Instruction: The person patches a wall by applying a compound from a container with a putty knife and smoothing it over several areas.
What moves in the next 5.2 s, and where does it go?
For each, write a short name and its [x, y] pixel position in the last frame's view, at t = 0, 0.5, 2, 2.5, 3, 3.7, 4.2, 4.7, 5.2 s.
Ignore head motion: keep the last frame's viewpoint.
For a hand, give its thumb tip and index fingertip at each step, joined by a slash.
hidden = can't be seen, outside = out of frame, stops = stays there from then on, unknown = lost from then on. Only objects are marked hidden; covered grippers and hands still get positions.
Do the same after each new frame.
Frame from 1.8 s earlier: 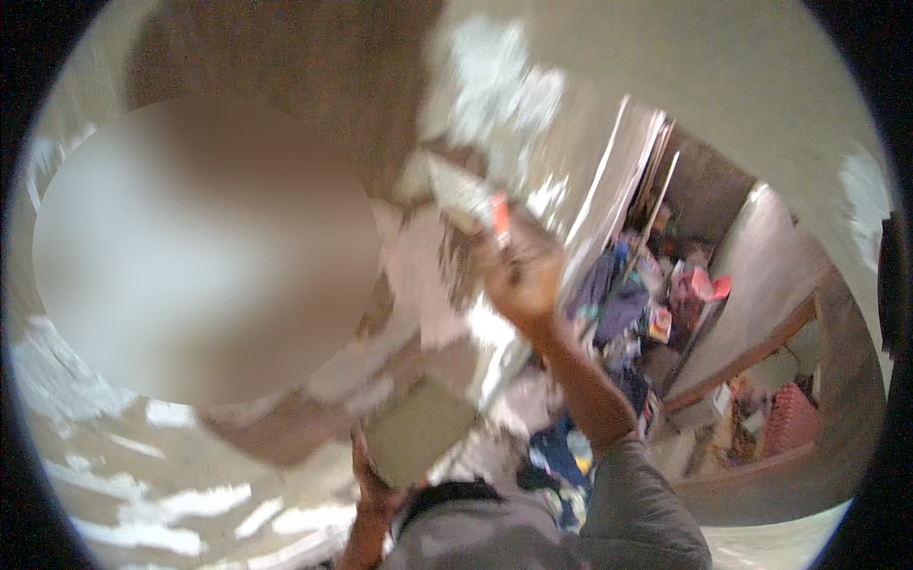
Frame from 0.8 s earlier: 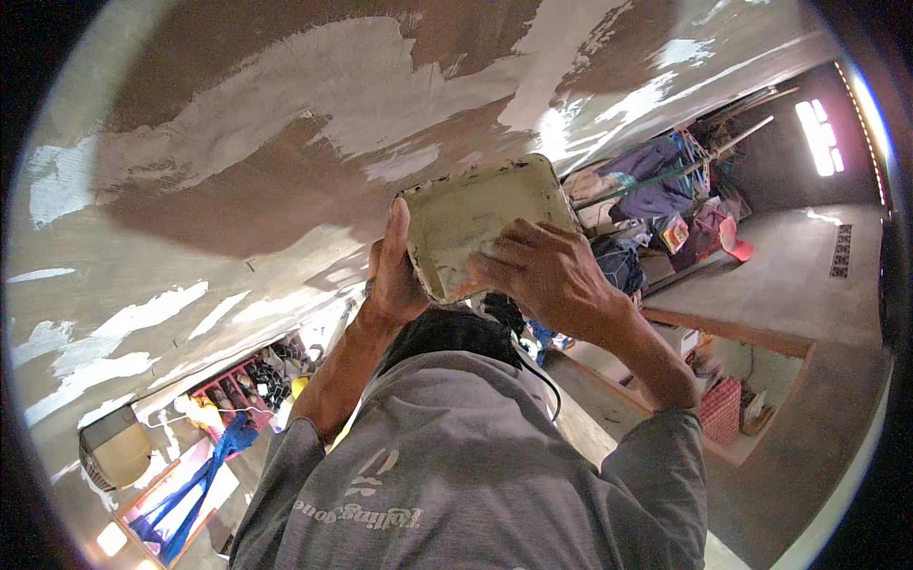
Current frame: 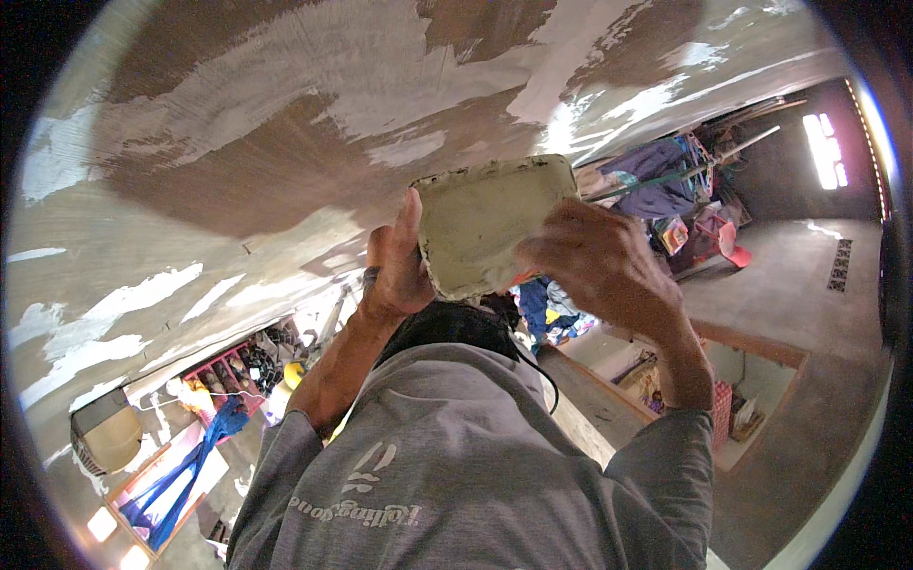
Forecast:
rectangular plastic tub of wall compound: [492, 228] [499, 224] [497, 208] [504, 202] [499, 205] [505, 207] [507, 209] [507, 217] [460, 210]
wide putty knife with orange grip: [506, 268] [545, 209] [570, 221] [545, 218] [514, 206] [529, 215] [522, 216] [513, 216] [543, 199]
left hand: [394, 192]/[469, 193] [400, 198]/[464, 190] [414, 203]/[461, 190] [424, 206]/[468, 182] [424, 207]/[462, 195] [424, 205]/[468, 194] [434, 208]/[469, 200] [437, 211]/[474, 202] [382, 202]/[436, 184]
right hand: [544, 274]/[527, 249] [577, 215]/[580, 224] [592, 234]/[593, 231] [567, 226]/[572, 223] [537, 217]/[546, 219] [537, 224]/[553, 219] [524, 230]/[546, 226] [524, 242]/[544, 236] [571, 228]/[573, 217]

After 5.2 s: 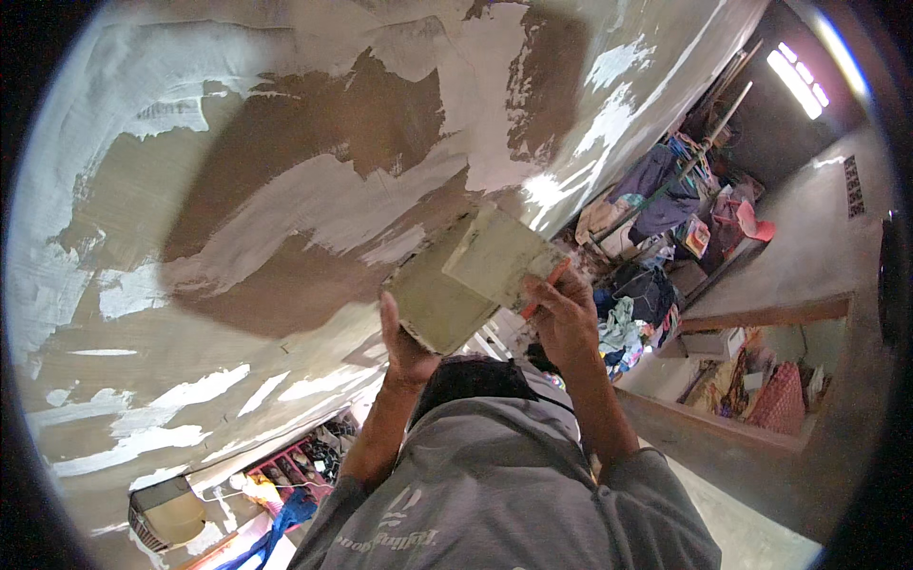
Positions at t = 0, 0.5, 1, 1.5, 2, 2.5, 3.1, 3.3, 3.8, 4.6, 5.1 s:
rectangular plastic tub of wall compound: [447, 288] [385, 335] [365, 349] [376, 363] [355, 377] [353, 384] [359, 377] [357, 378] [360, 376] stops
wide putty knife with orange grip: [504, 262] [504, 222] [531, 157] [520, 150] [469, 170] [504, 150] [511, 194] [514, 181] [489, 190] [469, 190] [484, 156]
left hand: [378, 296]/[424, 271] [321, 359]/[342, 328] [308, 378]/[322, 347] [318, 382]/[349, 353] [303, 398]/[326, 371] [306, 406]/[331, 377] [311, 396]/[337, 369] [309, 398]/[330, 371] [309, 395]/[332, 368] [313, 391]/[340, 365] [314, 394]/[339, 366]
right hand: [534, 280]/[535, 269] [529, 240]/[541, 254] [545, 186]/[546, 171] [510, 172]/[524, 163] [468, 192]/[477, 177] [515, 166]/[520, 169] [518, 208]/[521, 202] [520, 197]/[524, 189] [495, 210]/[498, 208] [482, 204]/[487, 201] [490, 171]/[498, 167]

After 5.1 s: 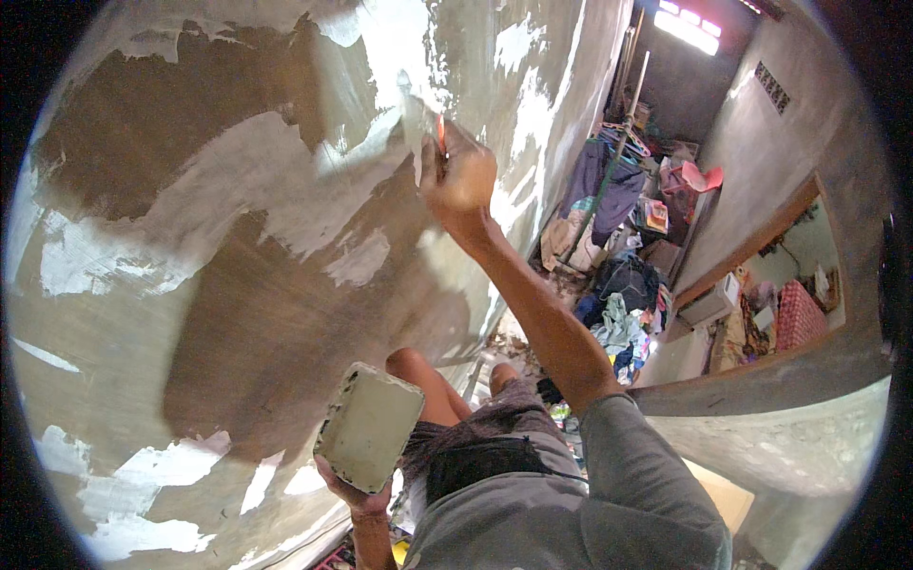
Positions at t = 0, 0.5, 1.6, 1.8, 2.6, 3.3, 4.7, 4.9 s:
wide putty knife with orange grip: [422, 123] [416, 103] [432, 91] [401, 99] [446, 73] [374, 91] [448, 102] [409, 158]
left hand: [314, 461]/[337, 426] [315, 461]/[338, 426] [309, 464]/[336, 426] [320, 452]/[347, 419] stops
right hand: [432, 134]/[438, 130] [432, 119]/[435, 112] [444, 112]/[444, 90] [393, 138]/[394, 107] [457, 85]/[461, 89] [378, 137]/[378, 105] [452, 116]/[459, 115] [427, 164]/[434, 156]

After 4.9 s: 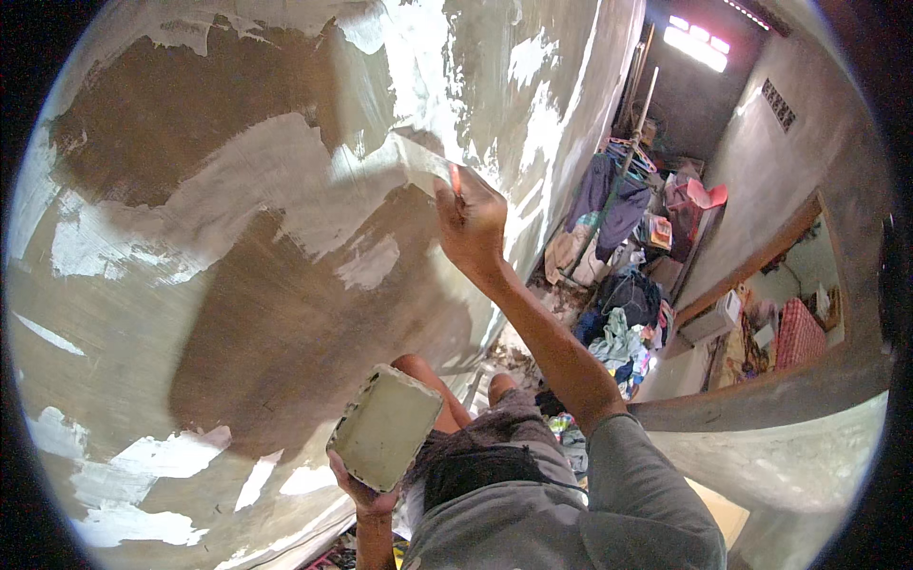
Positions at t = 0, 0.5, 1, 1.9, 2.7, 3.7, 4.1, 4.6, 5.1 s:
rectangular plastic tub of wall compound: [387, 427] [386, 429] [381, 432] [386, 430] [391, 413] [391, 403] [409, 389] [441, 397] [445, 404]
wide putty knife with orange grip: [425, 165] [480, 180] [428, 205] [447, 219] [457, 347] [507, 324] [490, 353] [486, 339] [473, 339]
left hand: [328, 454]/[358, 425] [328, 455]/[355, 426] [356, 463]/[346, 430] [329, 454]/[353, 427] [327, 442]/[358, 409] [336, 434]/[361, 404] [371, 426]/[391, 399] [418, 439]/[426, 403] [421, 436]/[438, 404]
right hand: [443, 172]/[449, 164] [490, 192]/[492, 200] [424, 238]/[428, 218] [451, 231]/[456, 227] [481, 361]/[480, 348] [520, 343]/[532, 358] [503, 370]/[505, 374] [500, 361]/[510, 372] [491, 358]/[500, 371]

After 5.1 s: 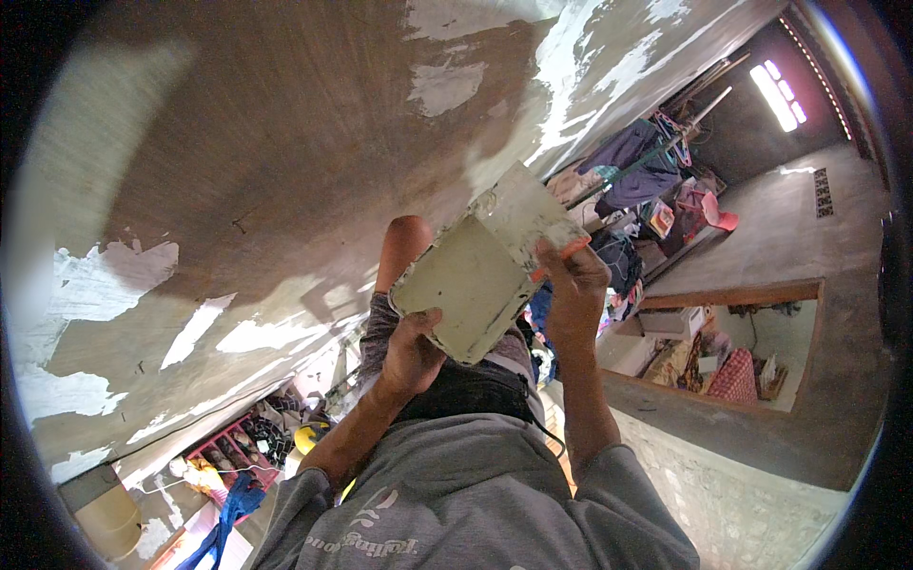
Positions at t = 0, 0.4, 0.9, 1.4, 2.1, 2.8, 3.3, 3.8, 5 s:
rectangular plastic tub of wall compound: [468, 282] [454, 265] [432, 259] [365, 287] [360, 290] [365, 287] stops
wide putty knife with orange grip: [529, 218] [581, 226] [562, 232] [573, 158] [542, 77] [576, 95] [563, 112] [563, 97] [558, 121]
left hand: [432, 313]/[453, 280] [397, 293]/[418, 257] [371, 293]/[392, 258] [323, 329]/[322, 287] [305, 321]/[323, 286] [321, 320]/[329, 286] [354, 315]/[322, 292] [316, 312]/[333, 278] [315, 313]/[333, 279]
right hand: [543, 247]/[544, 265] [601, 254]/[601, 244] [581, 254]/[578, 239] [576, 177]/[574, 171] [534, 97]/[543, 88] [575, 105]/[574, 105] [556, 126]/[555, 130] [567, 107]/[563, 104] [557, 131]/[552, 140]

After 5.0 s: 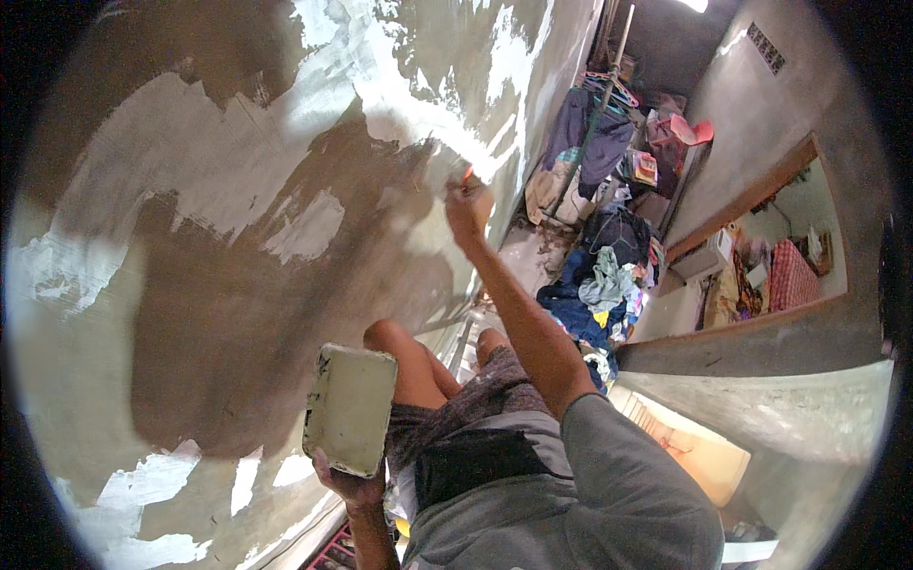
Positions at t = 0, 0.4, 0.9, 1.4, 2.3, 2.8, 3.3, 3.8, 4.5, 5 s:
wide putty knife with orange grip: [448, 170] [432, 141] [402, 160] [458, 160] [451, 145] [432, 139] [444, 136] [412, 185] [424, 136] [413, 211]
left hand: [312, 453]/[322, 417] [313, 456]/[323, 419] [313, 460]/[324, 423] [316, 461]/[325, 424] [339, 448]/[315, 415] [314, 451]/[327, 415] [338, 448]/[324, 418] [316, 453]/[328, 419] stops
right hand: [453, 181]/[454, 190] [443, 152]/[437, 147] [411, 176]/[416, 187] [467, 163]/[464, 163] [460, 152]/[455, 151] [436, 148]/[433, 143] [445, 154]/[440, 163] [419, 204]/[420, 191] [426, 141]/[421, 135] [438, 214]/[437, 221]

